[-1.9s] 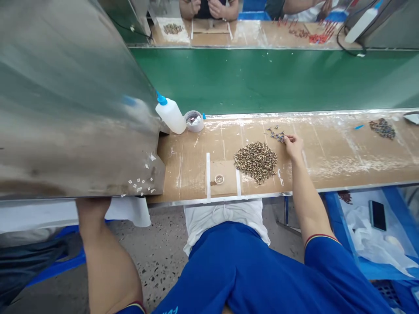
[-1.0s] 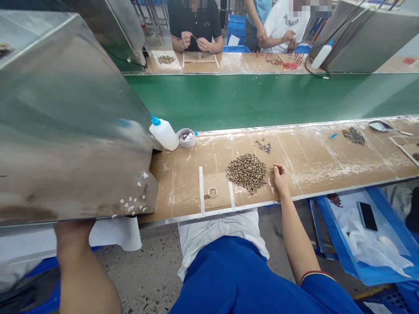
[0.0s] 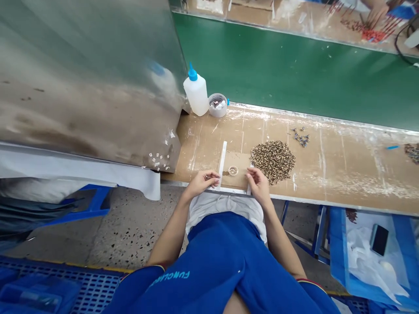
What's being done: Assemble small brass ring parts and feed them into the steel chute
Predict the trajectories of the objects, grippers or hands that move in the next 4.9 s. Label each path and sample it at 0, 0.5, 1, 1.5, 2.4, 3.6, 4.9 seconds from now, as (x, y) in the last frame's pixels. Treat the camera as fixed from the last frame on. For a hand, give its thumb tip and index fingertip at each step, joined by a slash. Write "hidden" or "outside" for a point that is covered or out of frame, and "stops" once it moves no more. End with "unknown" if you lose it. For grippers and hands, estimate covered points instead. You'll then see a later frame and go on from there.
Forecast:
thin applicator pin: (246, 169) (236, 169) (236, 169) (238, 171) (234, 175) (248, 167) hidden
small silver metal stem part: (218, 178) (229, 179) (228, 177) (231, 178) (231, 177) (229, 176) (231, 179)
left hand: (221, 181)/(220, 179) (230, 181)/(229, 181) (228, 179)/(229, 179) (231, 179)/(231, 182) (231, 179)/(231, 182) (229, 177)/(229, 179) (230, 180)/(229, 183)
right hand: (247, 174)/(247, 170) (237, 169)/(236, 171) (237, 168)/(234, 171) (242, 170)/(240, 171) (237, 175)/(235, 177) (247, 173)/(247, 168) (266, 185)/(263, 186)

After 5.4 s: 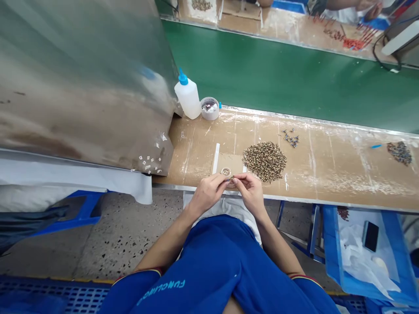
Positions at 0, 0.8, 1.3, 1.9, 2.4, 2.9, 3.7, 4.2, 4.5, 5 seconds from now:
small silver metal stem part: (229, 179) (227, 180) (226, 178) (226, 182) (226, 187) (225, 191) (227, 187) (228, 191) (229, 191) (233, 195)
small brass ring: (233, 177) (230, 179) (231, 177) (230, 181) (230, 186) (229, 190) (230, 187) (230, 191) (230, 191) (234, 195)
left hand: (227, 182)/(228, 185) (227, 178)/(228, 183) (226, 177)/(227, 180) (225, 180)/(225, 183) (227, 187)/(227, 192) (227, 191)/(226, 196) (229, 189)/(229, 192) (228, 191)/(225, 198) (229, 191)/(226, 198) (237, 195)/(229, 204)
right hand: (232, 179)/(231, 178) (230, 181)/(230, 182) (232, 179)/(231, 180) (230, 182)/(231, 186) (231, 188)/(232, 192) (229, 193)/(231, 197) (231, 188)/(231, 190) (231, 191)/(234, 201) (231, 191)/(233, 199) (237, 195)/(231, 194)

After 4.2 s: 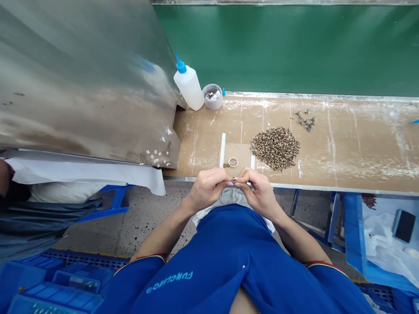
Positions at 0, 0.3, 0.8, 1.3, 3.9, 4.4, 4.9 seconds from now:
left hand: (232, 180)/(231, 187) (234, 180)/(231, 188) (241, 184)/(235, 193) (238, 182)/(237, 186) (153, 142)/(147, 135) (128, 146)/(124, 145) (165, 182)/(166, 186)
right hand: (235, 180)/(239, 190) (235, 180)/(238, 188) (242, 184)/(235, 183) (240, 181)/(238, 179) (313, 143)/(304, 147) stops

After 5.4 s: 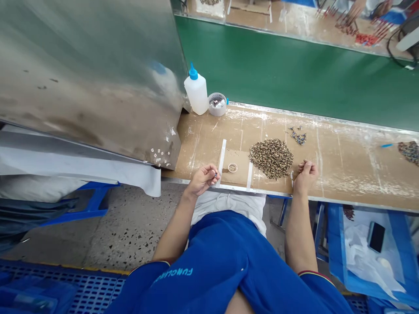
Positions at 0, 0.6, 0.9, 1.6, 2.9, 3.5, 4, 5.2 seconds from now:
thin applicator pin: (302, 164) (237, 167) (234, 167) (234, 166) (233, 163) (233, 169) (232, 171) (242, 163)
small silver metal stem part: (215, 174) (223, 175) (226, 174) stops
left hand: (216, 172)/(215, 173) (228, 176)/(223, 174) (229, 176)/(224, 174) (228, 173)/(227, 172) (227, 175)/(228, 174) stops
right hand: (313, 160)/(303, 163) (238, 168)/(237, 166) (238, 167)/(235, 168) (237, 166)/(231, 169) (235, 164)/(232, 165) (235, 169)/(233, 170) (235, 170)/(232, 170) (245, 163)/(242, 164)

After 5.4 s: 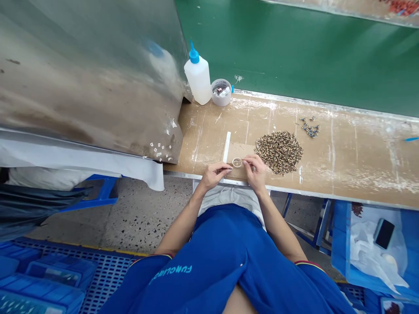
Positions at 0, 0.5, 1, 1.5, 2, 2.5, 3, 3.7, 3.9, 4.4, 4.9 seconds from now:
thin applicator pin: (240, 160) (235, 161) (241, 162) (236, 164) (235, 165) (234, 165) (245, 158) (285, 167) hidden hidden hidden
right hand: (244, 160)/(240, 162) (239, 161)/(235, 164) (246, 161)/(242, 162) (238, 164)/(235, 166) (238, 165)/(234, 166) (237, 165)/(232, 167) (249, 160)/(245, 160) (287, 169)/(284, 168) (284, 175)/(281, 174) (273, 169)/(274, 175) (284, 181)/(280, 178)

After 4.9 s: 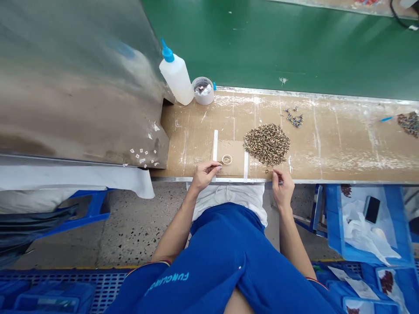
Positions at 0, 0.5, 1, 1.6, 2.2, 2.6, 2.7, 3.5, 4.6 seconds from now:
small silver metal stem part: (221, 165) (222, 164) (232, 172) (231, 167) (228, 169) (229, 175) (230, 175) (236, 180) (245, 176)
small brass ring: hidden (265, 170) (247, 169) (234, 165) (230, 169) (232, 174) (233, 173) (238, 179) (247, 175)
left hand: (221, 168)/(221, 167) (222, 167)/(221, 168) (230, 173)/(231, 174) (232, 167)/(233, 170) (227, 168)/(228, 173) (228, 174)/(227, 180) (230, 175)/(230, 179) (237, 180)/(235, 184) (245, 175)/(242, 183)
right hand: (274, 173)/(271, 171) (267, 172)/(262, 171) (247, 170)/(246, 169) (235, 167)/(235, 166) (231, 170)/(231, 171) (232, 176)/(233, 179) (234, 175)/(234, 177) (239, 181)/(241, 185) (249, 177)/(248, 183)

